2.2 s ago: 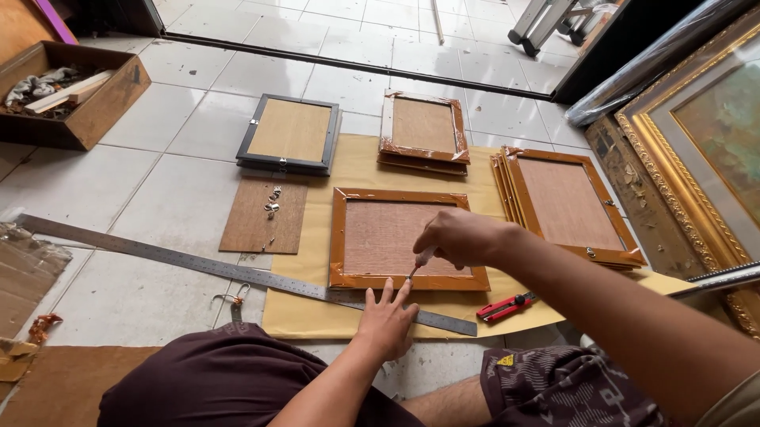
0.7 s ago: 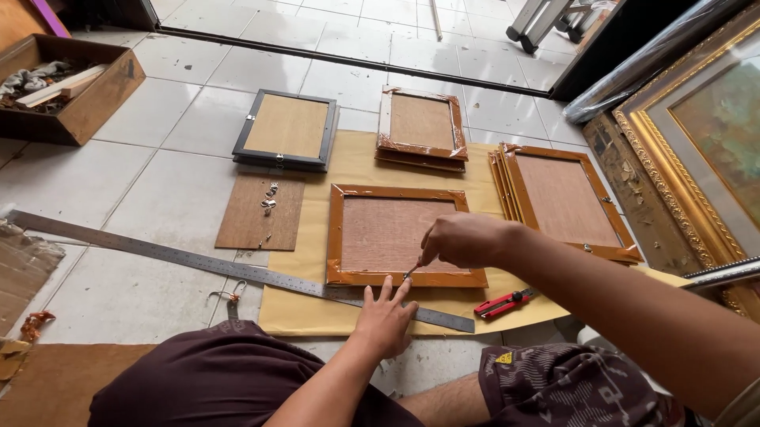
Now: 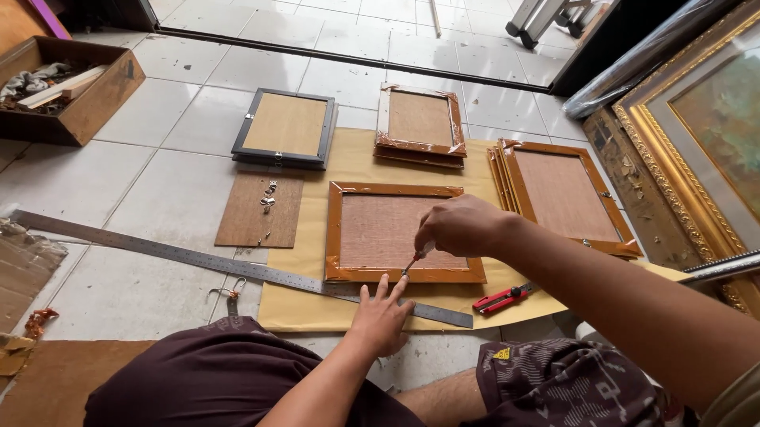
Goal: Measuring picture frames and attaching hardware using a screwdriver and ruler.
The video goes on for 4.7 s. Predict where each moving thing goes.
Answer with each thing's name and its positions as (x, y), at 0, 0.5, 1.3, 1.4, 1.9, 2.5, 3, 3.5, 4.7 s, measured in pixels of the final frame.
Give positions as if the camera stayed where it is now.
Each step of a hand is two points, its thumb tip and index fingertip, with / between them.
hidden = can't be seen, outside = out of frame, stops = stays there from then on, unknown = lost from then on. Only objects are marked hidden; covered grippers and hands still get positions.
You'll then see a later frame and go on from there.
right hand: (440, 235)/(418, 253) (412, 235)/(435, 243) (416, 229)/(429, 245) (413, 248)/(419, 222) (417, 235)/(438, 249) (442, 239)/(415, 256) (417, 232)/(436, 240) (414, 249)/(429, 249) (411, 251)/(437, 256)

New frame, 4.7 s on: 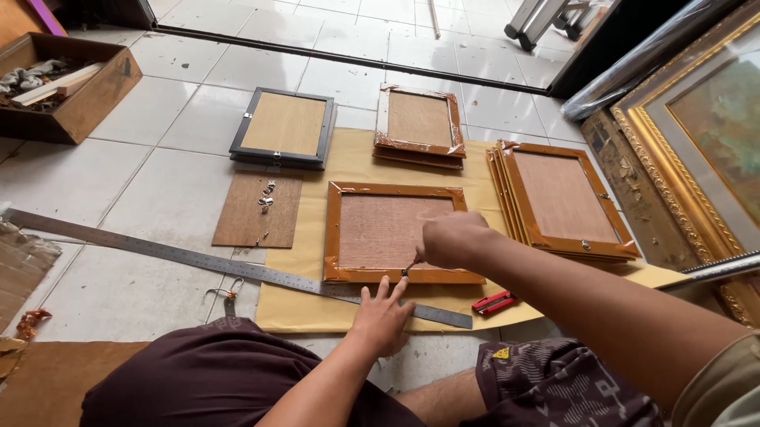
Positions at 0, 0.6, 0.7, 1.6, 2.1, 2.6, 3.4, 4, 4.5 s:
right hand: (411, 249)/(438, 254) (406, 240)/(415, 256) (405, 242)/(416, 252) (415, 238)/(426, 249) (425, 254)/(414, 260) (418, 244)/(415, 226) (414, 254)/(426, 228) (409, 238)/(416, 248) (428, 253)/(417, 259)

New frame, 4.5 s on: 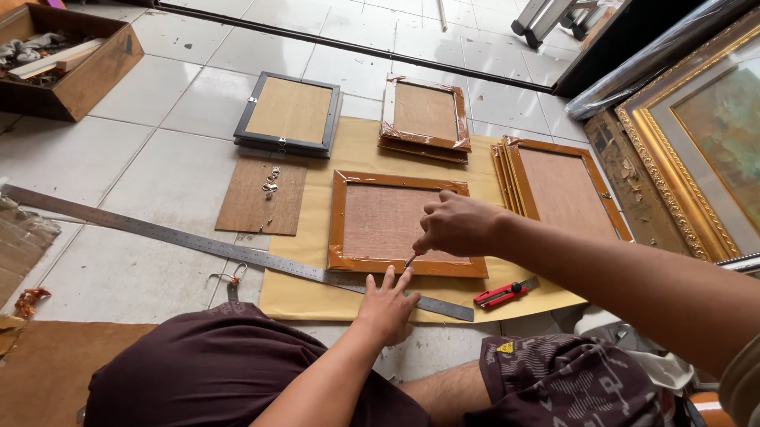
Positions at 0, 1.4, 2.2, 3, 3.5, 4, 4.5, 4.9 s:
clear-handled screwdriver with red collar: (417, 253) (431, 242) (433, 243) (434, 246) (430, 247) (419, 255) (448, 254) (406, 307)
left hand: (406, 328)/(415, 299) (407, 329)/(416, 297) (410, 332)/(415, 300) (413, 332)/(416, 298) (425, 336)/(419, 300) (422, 332)/(417, 296) (417, 319)/(413, 294) (377, 201)/(374, 195)
right hand: (437, 246)/(425, 252) (443, 243)/(422, 223) (456, 246)/(427, 232) (459, 251)/(434, 238) (424, 230)/(427, 240) (435, 256)/(425, 262) (464, 245)/(460, 266) (429, 315)/(415, 302)

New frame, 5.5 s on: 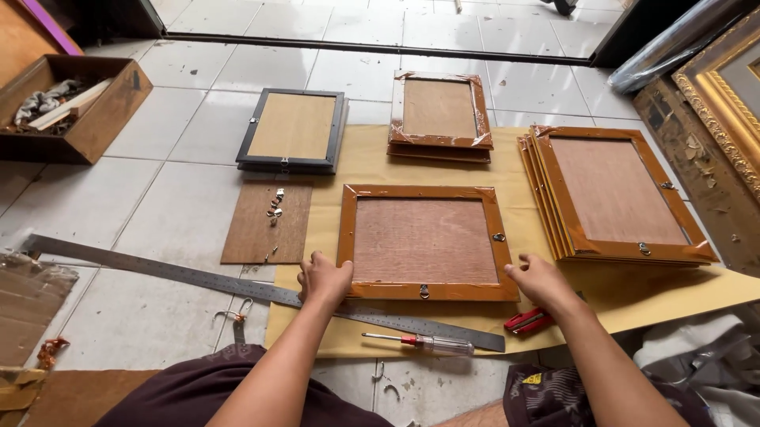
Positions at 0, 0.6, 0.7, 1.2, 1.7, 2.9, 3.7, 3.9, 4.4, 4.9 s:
large brown picture frame with metal hangers: (424, 241) (436, 227) (444, 224) (411, 203) (448, 174) (610, 174) (620, 185) (620, 187) (620, 186) (618, 179)
left hand: (348, 264)/(320, 254) (339, 251)/(340, 249) (341, 231)/(347, 235) (392, 278)/(383, 261) (313, 224)/(359, 218) (568, 209)/(551, 192) (573, 210)/(558, 191) (578, 212)/(559, 190) (605, 212)/(564, 197) (525, 234)/(497, 207)
right hand: (507, 265)/(520, 256) (539, 234)/(524, 246) (555, 224)/(537, 237) (429, 303)/(408, 307) (540, 244)/(508, 258) (687, 226)/(684, 238) (708, 225)/(704, 245) (703, 227)/(704, 243) (677, 220)/(657, 240) (635, 226)/(649, 238)

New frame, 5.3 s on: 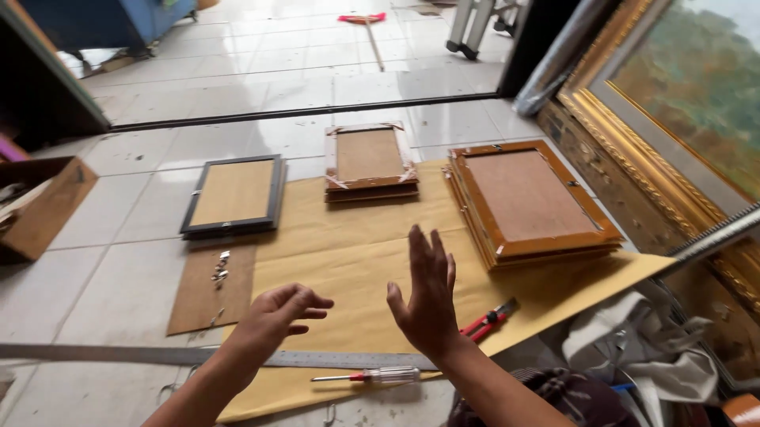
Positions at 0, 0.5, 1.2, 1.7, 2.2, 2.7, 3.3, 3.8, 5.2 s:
small brown picture frame with wrapped corners: (369, 155) (369, 155) (369, 155) (369, 155) (369, 155) (365, 150) (353, 171) (319, 252) (378, 279)
left hand: (311, 290)/(325, 307) (281, 294)/(281, 291) (341, 381)/(327, 362) (325, 337)/(320, 316) (342, 342)/(335, 323) (335, 337)/(331, 333) (334, 266)/(347, 276) (302, 315)/(300, 316) (219, 294)/(264, 301)
right hand: (394, 287)/(412, 232) (405, 337)/(408, 302) (401, 351)/(402, 308) (398, 241)/(401, 243) (423, 177)/(422, 180) (404, 164)/(406, 165) (412, 207)/(410, 208) (352, 339)/(360, 322) (456, 259)/(445, 269)

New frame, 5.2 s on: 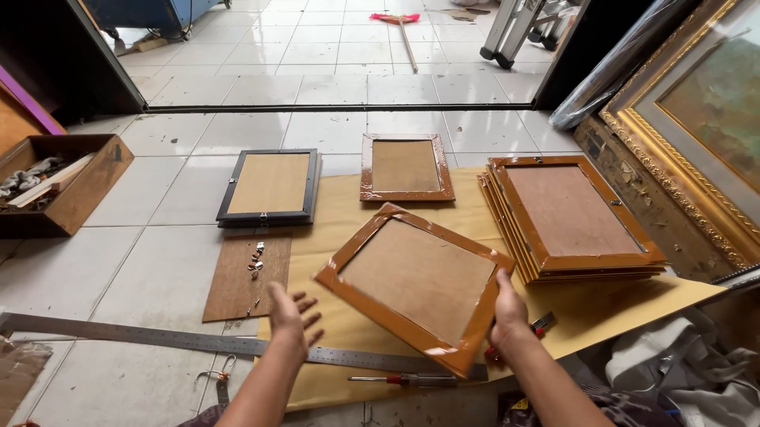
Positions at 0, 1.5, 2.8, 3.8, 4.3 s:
small brown picture frame with wrapped corners: (417, 280) (402, 268) stops
long steel ruler: (240, 345) (225, 351) (223, 328) stops
left hand: (269, 283)/(307, 292) (326, 354)/(335, 335) (328, 330)/(338, 313) (347, 329)/(343, 303) (375, 364)/(379, 324)
right hand: (501, 267)/(487, 275) (453, 383)/(443, 360) (474, 312)/(480, 297) (472, 313)/(475, 300) (470, 312)/(472, 299)

